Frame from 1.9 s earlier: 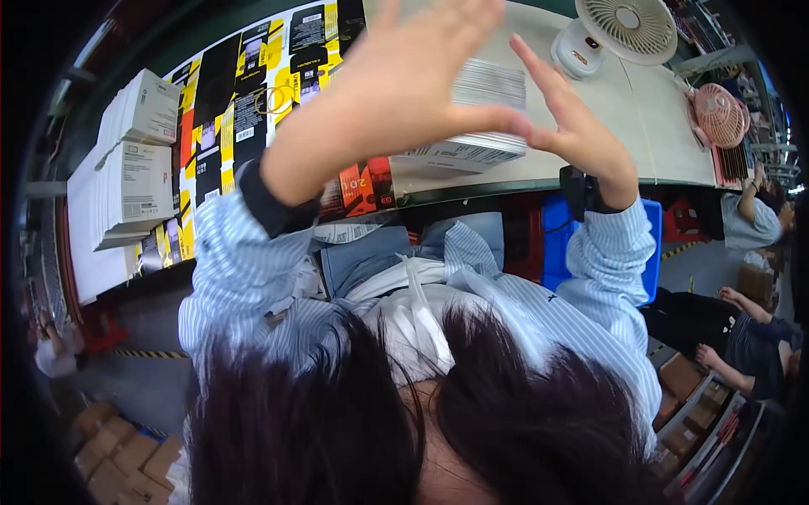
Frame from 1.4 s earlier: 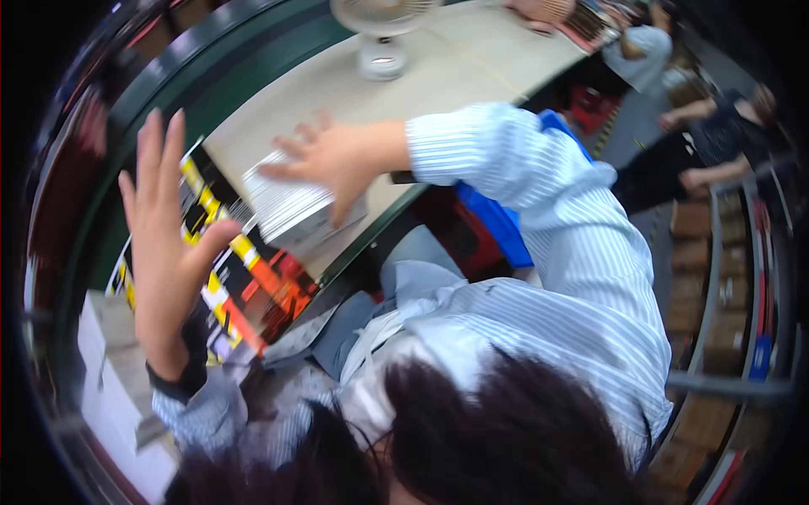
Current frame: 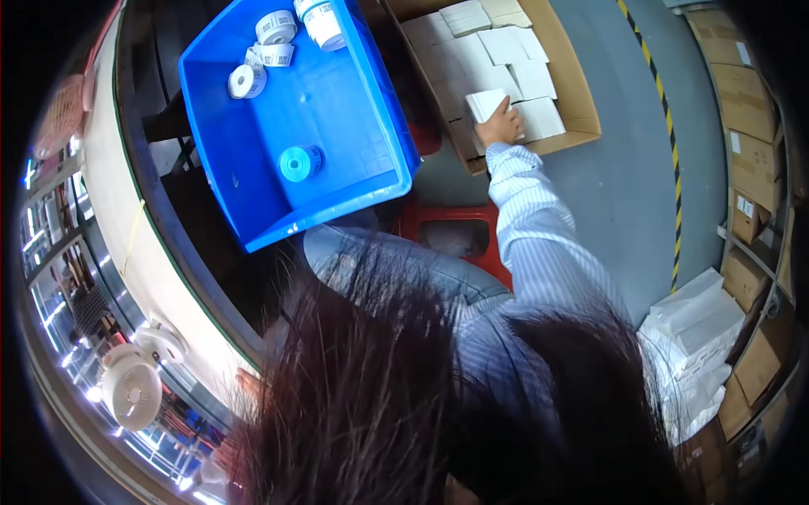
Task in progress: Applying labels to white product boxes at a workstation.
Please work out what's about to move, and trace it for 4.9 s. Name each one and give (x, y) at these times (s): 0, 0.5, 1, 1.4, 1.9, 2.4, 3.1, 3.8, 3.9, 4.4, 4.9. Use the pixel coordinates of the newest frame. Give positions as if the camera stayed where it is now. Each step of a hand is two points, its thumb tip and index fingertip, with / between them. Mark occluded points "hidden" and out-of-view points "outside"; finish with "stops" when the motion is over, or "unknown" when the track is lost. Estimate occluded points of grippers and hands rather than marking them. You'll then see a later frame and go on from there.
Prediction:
stack of flat white boxes: (488, 109) (476, 135) hidden hidden hidden hidden hidden hidden hidden hidden hidden
stack of flat white boxes: (387, 496) (387, 496) (387, 496) (387, 496) (380, 497) (378, 502) (296, 460) (297, 458) (296, 458) (316, 482) (325, 486)
yellow rubber band: hidden hidden hidden hidden hidden hidden (288, 467) (282, 462) (262, 444) hidden hidden
left hand: (280, 368)/(236, 362) (280, 373)/(237, 360) (358, 483)/(338, 484) outside (382, 482)/(382, 503) (378, 500)/outside (325, 428)/(314, 467) (317, 435)/(305, 476) (317, 435)/(304, 476) (345, 467)/(327, 492) (345, 466)/(342, 498)
right hand: (479, 125)/(510, 98) (468, 158)/(493, 127) (482, 225)/(471, 204) (288, 466)/(280, 471) (367, 495)/(367, 491) (330, 483)/(324, 483) (294, 468)/(283, 464) (275, 467)/(278, 458) (253, 448)/(257, 439) (257, 419)/(261, 408) (275, 476)/(263, 473)

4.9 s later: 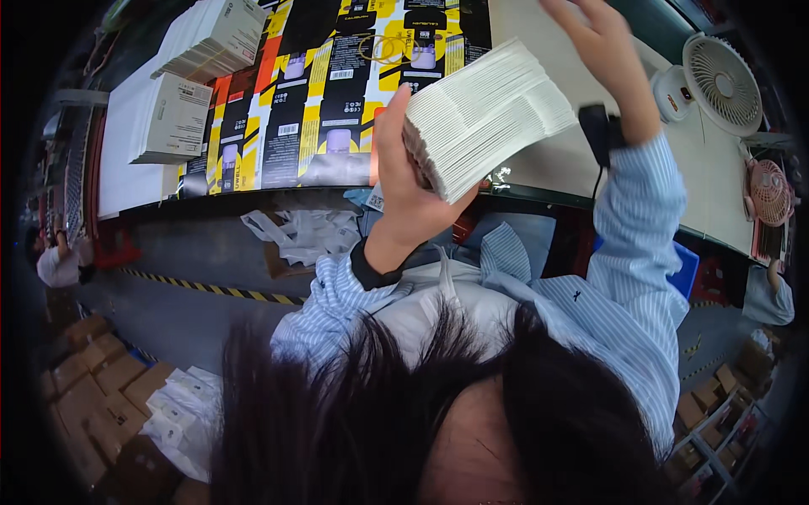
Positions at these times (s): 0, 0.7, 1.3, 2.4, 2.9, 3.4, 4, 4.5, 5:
stack of flat white boxes: (483, 111) (474, 103) (453, 87) (460, 86) (458, 87) (456, 87) (452, 81) stops
stack of flat white boxes: hidden hidden (501, 177) (500, 162) (505, 162) (501, 160) (501, 170) (498, 159) (497, 158)
left hand: (477, 172)/(398, 91) (458, 149)/(440, 90) (423, 106)/(415, 57) (447, 153)/(432, 79) (456, 159)/(437, 78) (453, 157)/(435, 74) (417, 118)/(429, 78) (422, 134)/(430, 78) (425, 148)/(432, 76)
right hand: (529, 14)/outside (487, 171)/(484, 129) (506, 193)/(509, 168) (498, 168)/(492, 130) (495, 171)/(495, 139) (497, 161)/(486, 125) (499, 177)/(500, 154) (489, 168)/(488, 131) (486, 167)/(486, 129)

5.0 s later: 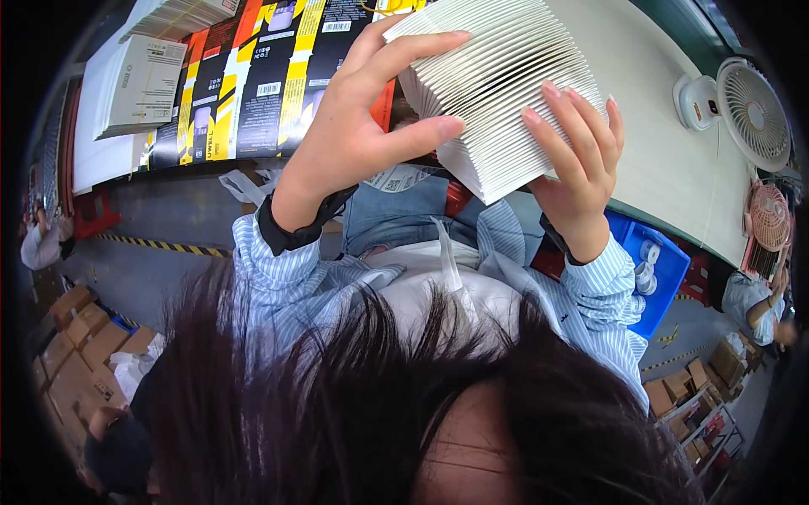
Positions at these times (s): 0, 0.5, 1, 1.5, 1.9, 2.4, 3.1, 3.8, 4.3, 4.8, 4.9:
stack of flat white boxes: (480, 48) (479, 45) (479, 39) (474, 41) (469, 40) (473, 46) (478, 52) (552, 177) (600, 125) (594, 34) (612, 54)
stack of flat white boxes: (516, 141) (511, 137) (511, 131) (503, 149) (505, 159) (495, 145) (577, 120) stops
left hand: (436, 125)/(455, 38) (450, 134)/(457, 44) (443, 101)/(445, 34) (437, 98)/(442, 34) (428, 85)/(439, 30) (433, 78)/(448, 30) (431, 67)/(437, 22) (502, 305)/(548, 343) (587, 177)/(539, 61) (617, 11)/(618, 6) (642, 47)/(626, 45)
right hand: (501, 150)/(514, 112) (503, 148)/(516, 113) (499, 149)/(516, 109) (513, 160)/(530, 126) (526, 157)/(541, 138) (531, 151)/(539, 121) (548, 64)/outside (697, 184)/(585, 121) (618, 171)/(608, 126) (700, 120)/(712, 91) (675, 94)/(684, 66)

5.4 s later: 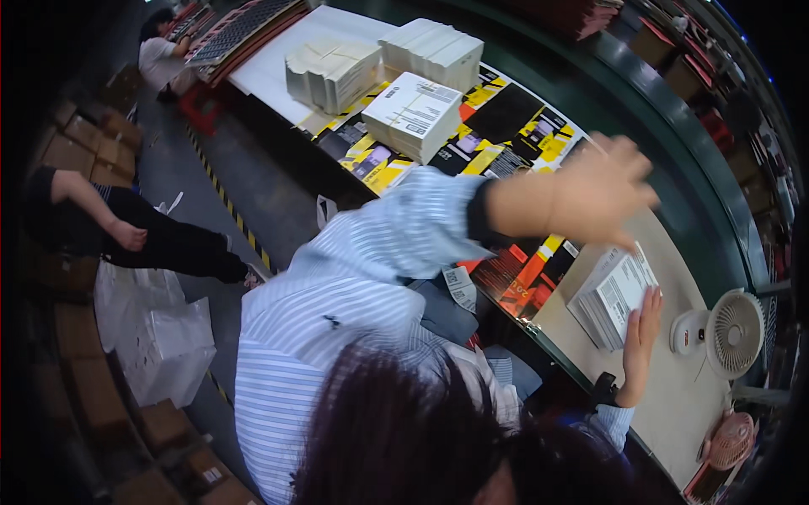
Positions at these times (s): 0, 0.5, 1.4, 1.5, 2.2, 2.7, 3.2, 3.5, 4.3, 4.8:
stack of flat white ZCCO boxes: (413, 114) (413, 114) (413, 114) (413, 114) (452, 130) (455, 157) (466, 175) (466, 181) (448, 152) (561, 211)
banded bundles of flat white boxes: (331, 73) (331, 73) (360, 89) (364, 89) (381, 90) stops
yellow rubber band: hidden (402, 105) (402, 105) (402, 105) (402, 105) (452, 152) (462, 176) (463, 191) (538, 185) hidden
left hand: (631, 248)/(647, 199) (274, 60)/(274, 67) (322, 59)/(340, 61) (326, 63)/(343, 64) (297, 87)/(307, 81) (427, 151)/(418, 151) (446, 132)/(452, 135) (455, 154)/(452, 124) (402, 127)/(420, 124) (521, 213)/(590, 171)
right hand: (638, 315)/(652, 292) (572, 184)/(571, 143) (384, 55)/(398, 77) (385, 57)/(400, 75) (475, 99)/(477, 96) (491, 156)/(499, 147) (489, 188)/(513, 164) (495, 189)/(501, 179) (520, 204)/(535, 208) (567, 263)/(624, 203)

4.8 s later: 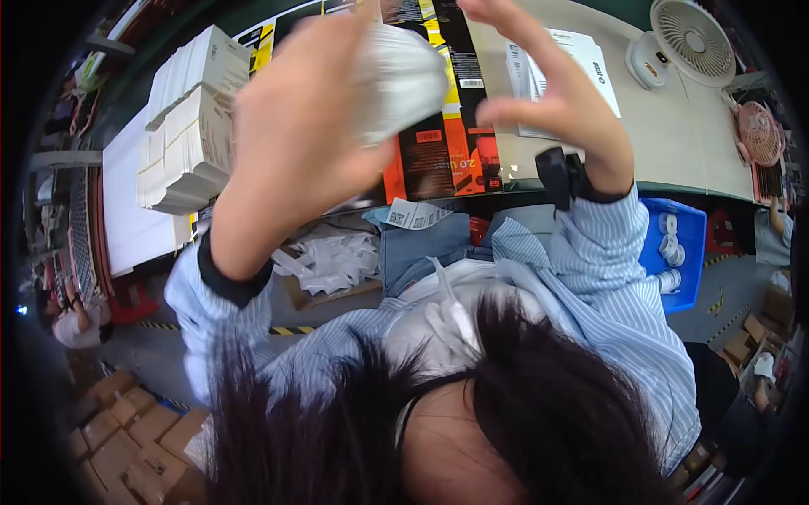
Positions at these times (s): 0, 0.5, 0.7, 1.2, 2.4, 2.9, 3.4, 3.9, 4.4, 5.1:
stack of flat white ZCCO boxes: (394, 82) (426, 114) (410, 110) (407, 106) (409, 116) (415, 161) (422, 161) (417, 118) (365, 78) (436, 5)
stack of flat white ZCCO boxes: hidden hidden hidden hidden (406, 89) (409, 80) (393, 82) (408, 44) outside (616, 108)
left hand: (374, 118)/(385, 6) (394, 150)/(431, 87) (407, 150)/(429, 112) (408, 153)/(427, 117) (403, 157)/(425, 125) (407, 184)/(423, 148) (397, 183)/(410, 144) (398, 123)/(402, 78) (363, 83)/(370, 29) (432, 2)/(434, 6)
right hand: (474, 111)/outside (439, 157)/(451, 55) (440, 161)/(442, 61) (449, 108)/(424, 63) (449, 101)/(425, 63) (445, 81)/(422, 44) (421, 93)/(400, 31) (400, 60)/(392, 17) outside (644, 129)/(667, 131)

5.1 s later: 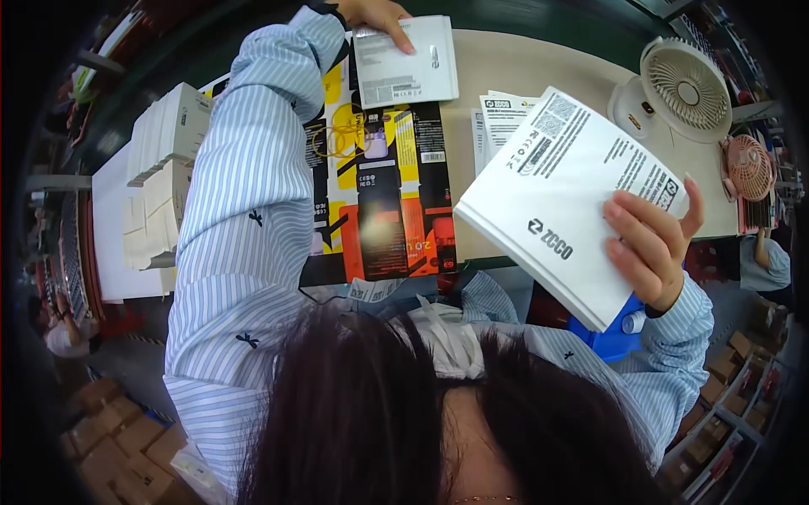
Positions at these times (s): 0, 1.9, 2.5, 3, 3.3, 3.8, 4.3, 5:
stack of flat white ZCCO boxes: (575, 202) (527, 154) stops
strip of QR code labels: (373, 289) (373, 289) (375, 292) (414, 329) (491, 280) (533, 273) (513, 281) hidden
QR code sticker: hidden hidden hidden hidden (511, 280) (557, 258) (629, 180) (528, 160)
left hand: (403, 53)/(408, 54) (288, 182)/(287, 176) (347, 284)/(354, 293) (401, 328)/(396, 325) (473, 296)/(462, 287) (544, 268)/(531, 256) (527, 266)/(517, 246) (501, 274)/(486, 267)
right hand: (599, 234)/(619, 249) (581, 315)/(548, 250) (463, 298)/(450, 264) (490, 303)/(483, 266) (504, 304)/(511, 287) (559, 267)/(565, 253) (650, 189)/(646, 179) (538, 153)/(541, 156)

